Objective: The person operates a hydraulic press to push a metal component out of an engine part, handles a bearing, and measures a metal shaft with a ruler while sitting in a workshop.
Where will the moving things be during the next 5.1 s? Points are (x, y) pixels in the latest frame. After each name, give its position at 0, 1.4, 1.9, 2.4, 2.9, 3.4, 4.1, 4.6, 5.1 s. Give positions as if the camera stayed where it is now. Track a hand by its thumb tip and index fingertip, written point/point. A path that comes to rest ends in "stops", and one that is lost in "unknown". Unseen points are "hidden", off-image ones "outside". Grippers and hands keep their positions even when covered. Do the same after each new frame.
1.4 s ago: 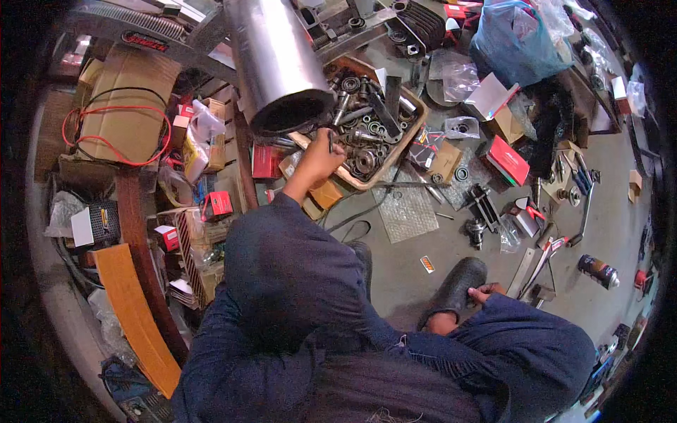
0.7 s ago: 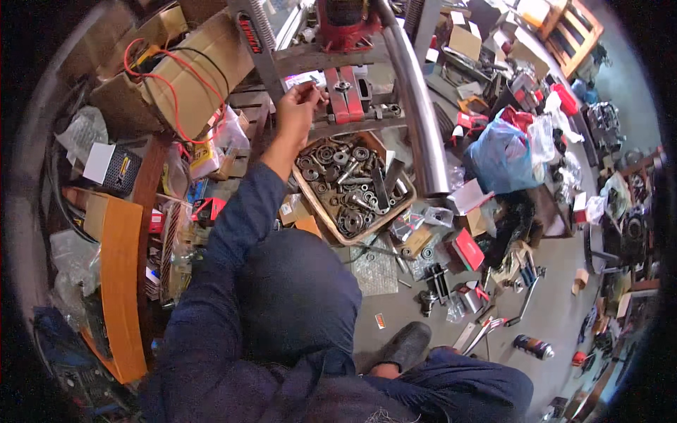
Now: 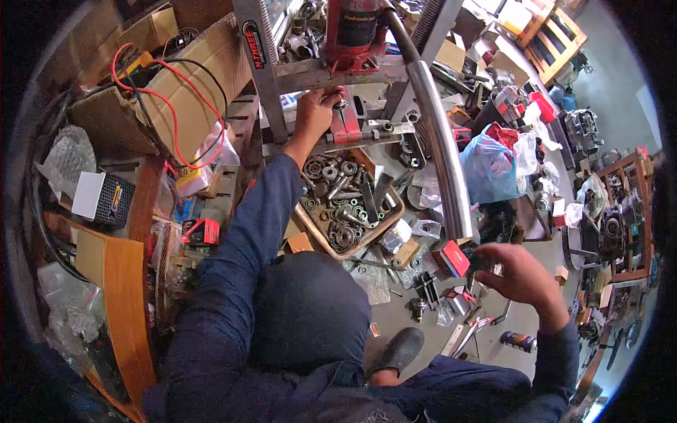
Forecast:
long steel press lever handle: (436, 132) (511, 35) (499, 70) (473, 100) (506, 29) (482, 45) (473, 55) outside outside
right hand: (479, 275)/(479, 254) (552, 79)/(577, 69) (540, 97)/(550, 85) (505, 156)/(516, 126) (551, 50)/(565, 32) (504, 86)/(520, 63) (498, 84)/(504, 76) (497, 30)/(520, 20) (479, 24)/(502, 9)

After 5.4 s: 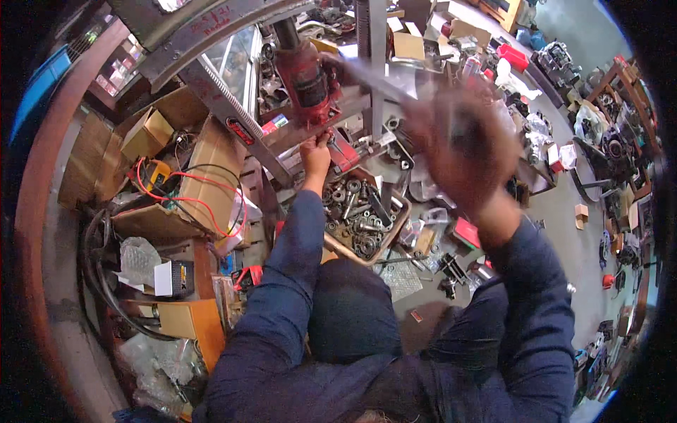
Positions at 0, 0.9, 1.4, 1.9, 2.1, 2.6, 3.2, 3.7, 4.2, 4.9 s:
long steel press lever handle: (386, 85) (386, 102) (368, 32) (373, 38) (370, 153) (387, 129) (374, 17) (377, 25) (366, 56) (366, 134)
right hand: (400, 118)/(408, 103) (395, 157)/(407, 134) (402, 55)/(421, 41) (399, 63)/(416, 49) (392, 221)/(398, 208) (403, 178)/(410, 163) (379, 40)/(402, 21) (389, 55)/(410, 29) (381, 92)/(404, 65) (375, 187)/(383, 173)

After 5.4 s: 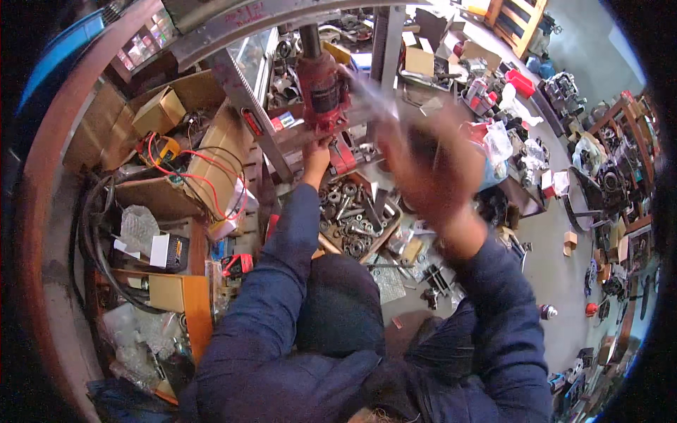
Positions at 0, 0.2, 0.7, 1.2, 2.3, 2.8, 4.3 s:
long steel press lever handle: (372, 100) (388, 102) (370, 136) (373, 147) (364, 83) (359, 46) (390, 97)
left hand: (332, 135)/(331, 132) (332, 134)/(331, 131) (334, 134)/(331, 131) (340, 134)/(335, 129) (316, 177)/(318, 172) (340, 291)/(355, 263) (333, 173)/(340, 167)
right hand: (378, 135)/(393, 117) (385, 139)/(399, 133) (374, 186)/(383, 178) (375, 210)/(381, 200) (383, 83)/(401, 78) (380, 41)/(381, 47) (417, 151)/(413, 136)

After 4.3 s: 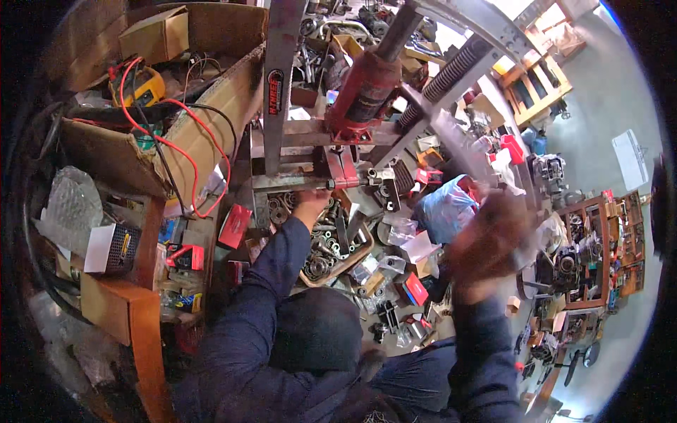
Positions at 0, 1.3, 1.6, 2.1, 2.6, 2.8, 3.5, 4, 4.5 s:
long steel press lever handle: (457, 143) (406, 197) (393, 201) stops
short steel camshaft: hidden hidden (310, 192) (294, 266) (274, 235) (315, 214) (500, 223) (444, 251) (428, 232)
small flat metal flange plate: hidden hidden hidden hidden (412, 209) (445, 210) (505, 230) hidden hidden
left hand: (302, 174)/(312, 169) (289, 170)/(305, 161) (292, 178)/(298, 174) (297, 250)/(300, 252) (269, 238)/(270, 212) (301, 213)/(307, 181) (515, 271)/(502, 197) (444, 288)/(448, 247) (284, 288)/(238, 264)
right hand: (452, 208)/(457, 192) (388, 270)/(394, 249) (350, 184)/(361, 166) (326, 150)/(338, 147) (417, 209)/(416, 202) (440, 221)/(453, 199) (503, 248)/(497, 221) (457, 246)/(430, 231) (457, 237)/(435, 215)

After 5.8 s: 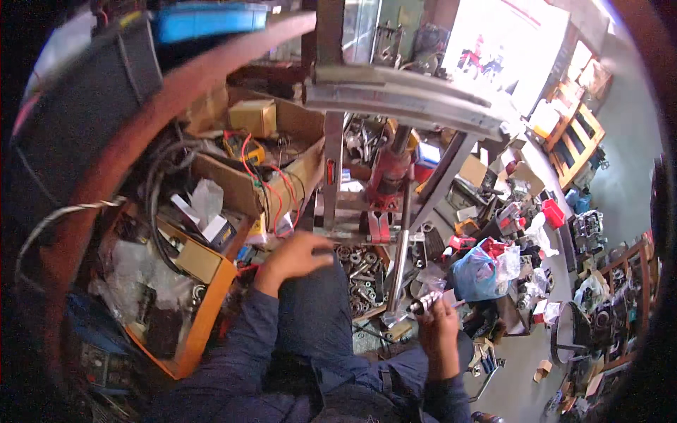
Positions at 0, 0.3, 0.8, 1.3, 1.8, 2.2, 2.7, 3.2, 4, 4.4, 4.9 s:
short steel camshaft: (425, 304) (486, 111) outside outside outside outside outside stops
left hand: (331, 247)/(331, 227) (316, 3)/outside (347, 10)/(350, 24) (359, 8)/(359, 18) outside outside outside outside outside outside outside
right hand: (439, 298)/(430, 292) (523, 116)/(501, 110) outside outside outside outside outside outside (359, 10)/outside (456, 285)/(476, 270) (444, 341)/(467, 342)

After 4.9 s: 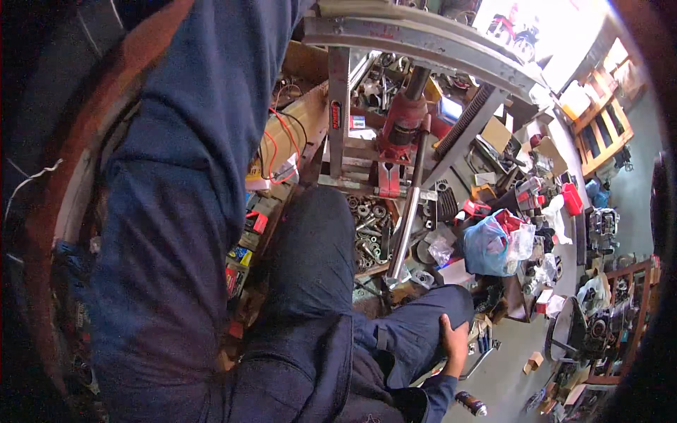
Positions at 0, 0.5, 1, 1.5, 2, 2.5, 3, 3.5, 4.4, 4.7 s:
right hand: (444, 315)/(466, 320) (437, 305)/(455, 299) unknown

